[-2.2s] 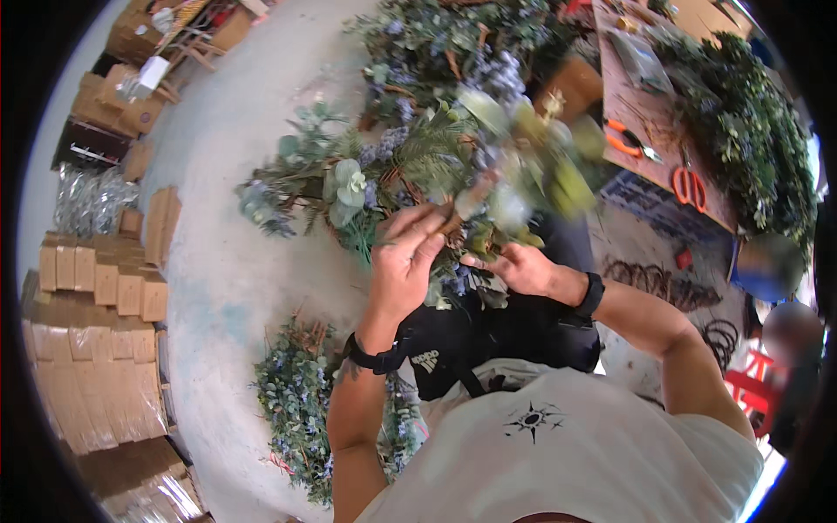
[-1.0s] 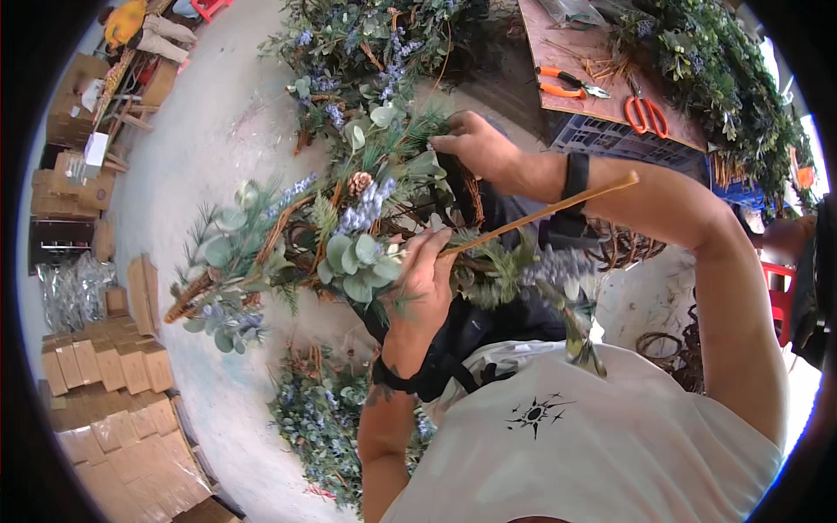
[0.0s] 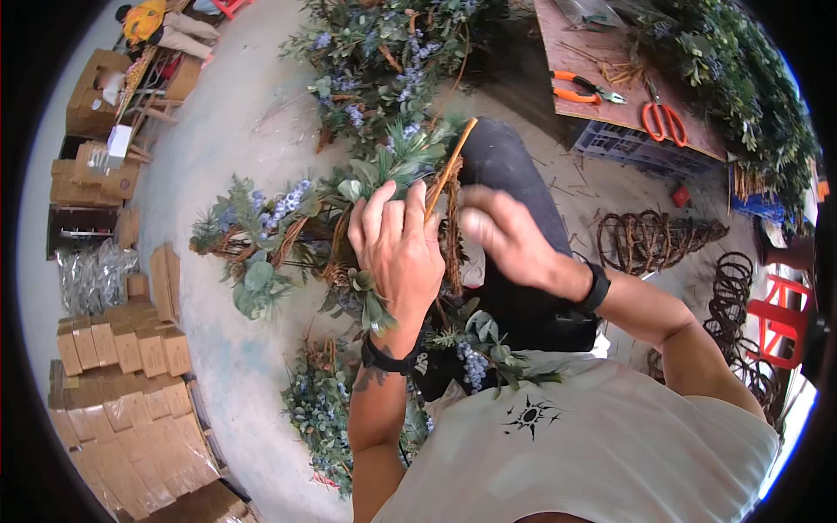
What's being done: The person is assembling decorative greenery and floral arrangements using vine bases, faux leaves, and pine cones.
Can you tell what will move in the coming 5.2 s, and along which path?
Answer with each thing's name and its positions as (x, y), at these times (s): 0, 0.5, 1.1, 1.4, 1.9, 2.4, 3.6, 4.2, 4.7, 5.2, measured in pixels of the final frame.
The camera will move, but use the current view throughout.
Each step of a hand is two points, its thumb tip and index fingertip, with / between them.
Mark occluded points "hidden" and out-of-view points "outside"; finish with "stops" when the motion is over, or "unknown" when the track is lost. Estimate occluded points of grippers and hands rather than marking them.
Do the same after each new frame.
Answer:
star-shaped vine wreath with greenery: (360, 235) (365, 231) (408, 235) (406, 235) (398, 242) (397, 245) (396, 250) (394, 256) (405, 254) (393, 235)
orange-handled pliers: (588, 90) (588, 90) (588, 90) (593, 94) (551, 28) (390, 185) (419, 209) (402, 213) (564, 94) (572, 87)
left hand: (428, 215)/(416, 183) (432, 221)/(421, 186) (602, 105)/(588, 107) (569, 106)/(558, 87) (542, 39)/(527, 52) (394, 224)/(397, 232) (395, 229)/(378, 225) (388, 226)/(365, 221) (542, 112)/(542, 91) (441, 215)/(444, 164)
right hand: (457, 237)/(457, 215) (427, 195)/(419, 210) (449, 216)/(443, 226) (441, 234)/(432, 233) (445, 227)/(433, 223) (453, 203)/(445, 219) (433, 225)/(433, 234) (430, 229)/(427, 238) (434, 238)/(427, 242) (437, 224)/(432, 235)

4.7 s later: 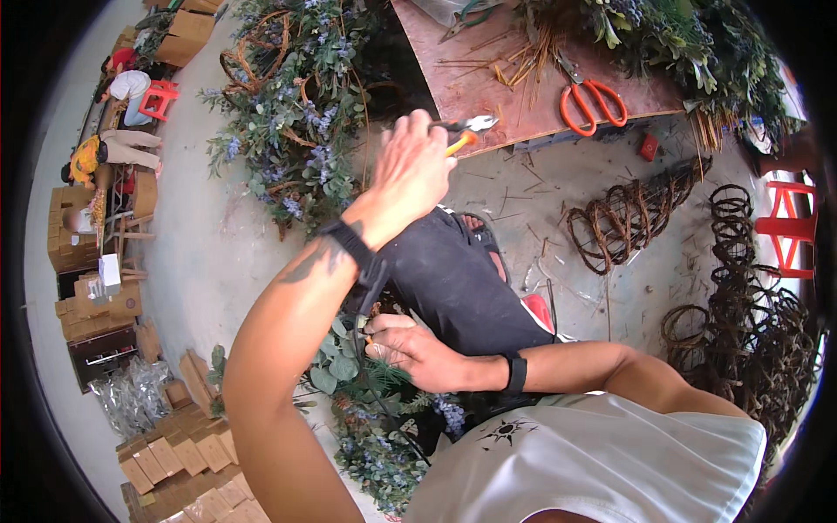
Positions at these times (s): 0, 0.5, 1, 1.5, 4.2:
star-shaped vine wreath with greenery: (353, 373) (340, 356) (315, 385) (315, 383) (315, 372)
left hand: (444, 163)/(437, 138) (329, 398)/(311, 364) (396, 387)/(359, 367) (378, 372)/(365, 364) (365, 359)/(346, 339)
right hand: (370, 354)/(372, 350) (370, 338)/(375, 341) (357, 317)/(355, 332) (357, 335)/(345, 327) (352, 306)/(346, 323)

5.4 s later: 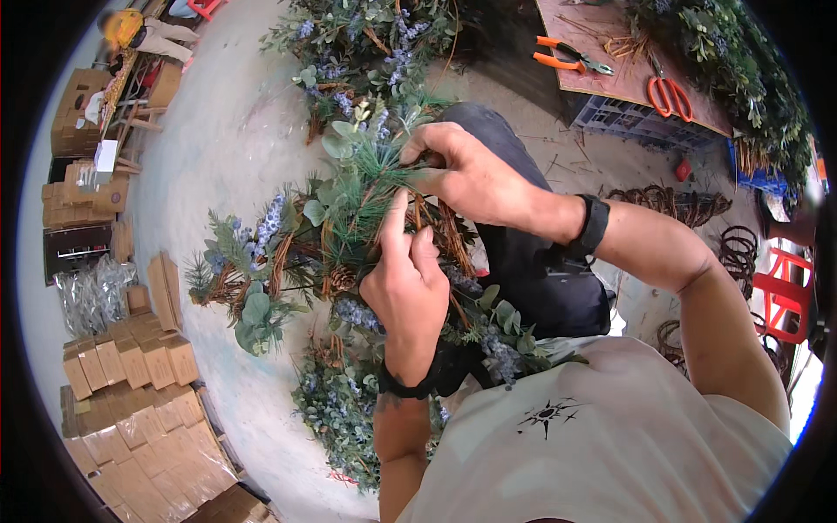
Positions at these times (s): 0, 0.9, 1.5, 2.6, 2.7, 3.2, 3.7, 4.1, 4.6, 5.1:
star-shaped vine wreath with greenery: (360, 242) (361, 244) (360, 248) (326, 242) (326, 241) (327, 242) (356, 232) (365, 224) (375, 226) (367, 228)
left hand: (422, 231)/(406, 196) (409, 230)/(409, 188) (428, 245)/(418, 208) (446, 230)/(427, 184) (448, 225)/(427, 180) (452, 213)/(438, 194) (402, 339)/(397, 326) (459, 308)/(462, 291) (445, 282)/(447, 266) (452, 282)/(450, 262)
right hand: (415, 179)/(413, 165) (436, 180)/(418, 182) (437, 187)/(416, 217) (463, 172)/(436, 176) (459, 173)/(433, 176) (452, 176)/(435, 180) (408, 127)/(406, 124) (437, 116)/(425, 129) (479, 173)/(479, 162) (457, 286)/(421, 243)

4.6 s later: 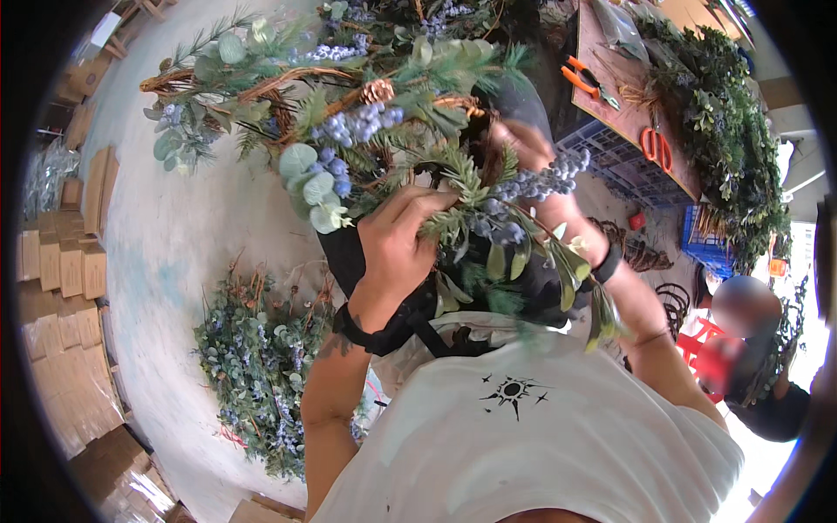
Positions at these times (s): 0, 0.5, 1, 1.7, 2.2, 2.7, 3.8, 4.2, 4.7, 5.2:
left hand: (426, 218)/(442, 196) (436, 217)/(449, 191) (444, 197)/(445, 179) (471, 213)/(462, 198) (361, 185)/(373, 148) (363, 196)/(377, 165) (422, 171)/(428, 149) (430, 171)/(428, 160) (424, 178)/(417, 173) (427, 179)/(426, 164)
right hand: (503, 124)/(494, 123) (469, 203)/(440, 155) (517, 247)/(511, 239) (491, 167)/(468, 155) (485, 117)/(473, 109) (490, 109)/(483, 99) (476, 137)/(476, 131) (468, 229)/(455, 206) (442, 169)/(439, 162) (548, 96)/(539, 79)

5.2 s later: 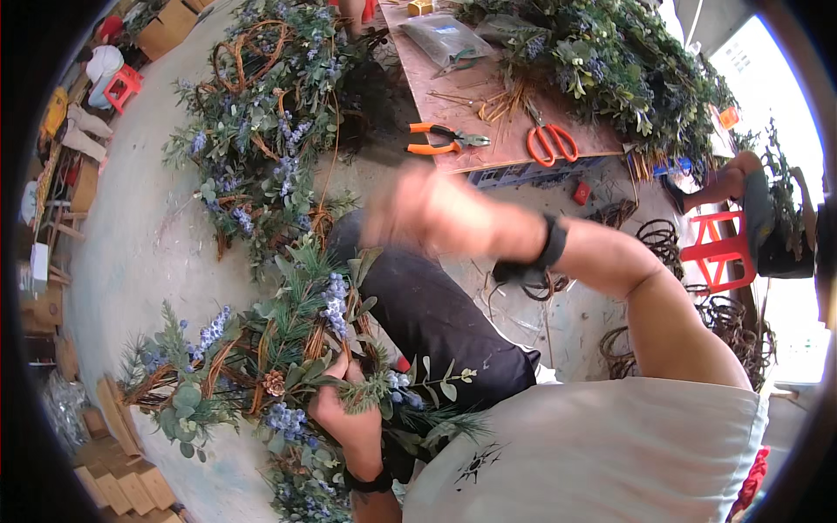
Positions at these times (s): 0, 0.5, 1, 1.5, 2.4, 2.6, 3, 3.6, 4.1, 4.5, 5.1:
thin brown twist tie: hidden hidden (435, 134) hidden hidden (366, 349) (362, 341) (355, 339) (355, 343) (354, 346) (346, 351)
left hand: (353, 363)/(344, 351) (360, 364)/(350, 352) (363, 355)/(355, 345) (368, 351)/(355, 339) (365, 361)/(353, 345) (366, 356)/(351, 343) (366, 354)/(342, 334) (372, 351)/(342, 329) (372, 350)/(344, 332) (366, 352)/(333, 343) (364, 351)/(324, 342)
right hand: (403, 222)/(382, 214) (467, 112)/(470, 106) (463, 171)/(443, 154) (381, 338)/(359, 338) (376, 349)/(364, 348) (384, 345)/(374, 344) (381, 338)/(371, 336) (372, 341)/(368, 338) (374, 338)/(368, 338) (373, 342)/(363, 337) (363, 353)/(353, 352)

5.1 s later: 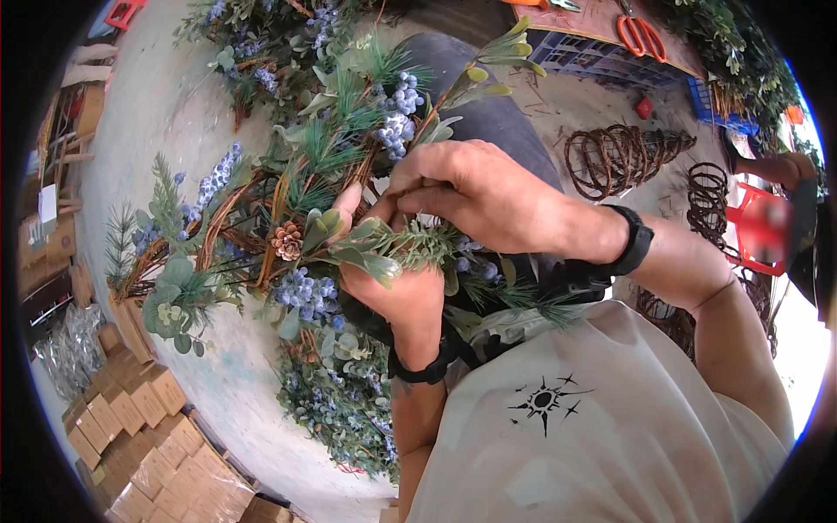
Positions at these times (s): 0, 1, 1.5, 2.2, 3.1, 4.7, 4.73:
red-orange-handled scissors: (636, 27) (636, 27) (636, 27) (636, 27) (636, 27) (489, 168) (487, 167)
thin brown twist tie: (390, 203) hidden hidden (369, 204) hidden hidden hidden
left hand: (411, 206)/(361, 189) (406, 205)/(362, 183) (427, 202)/(343, 169) (425, 196)/(349, 173) (424, 215)/(399, 207) (388, 218)/(388, 217) (388, 216)/(389, 216)
right hand: (413, 205)/(400, 203) (437, 217)/(415, 203) (419, 195)/(399, 193) (385, 202)/(382, 204) (413, 230)/(412, 225) (525, 174)/(517, 139) (519, 168)/(511, 134)

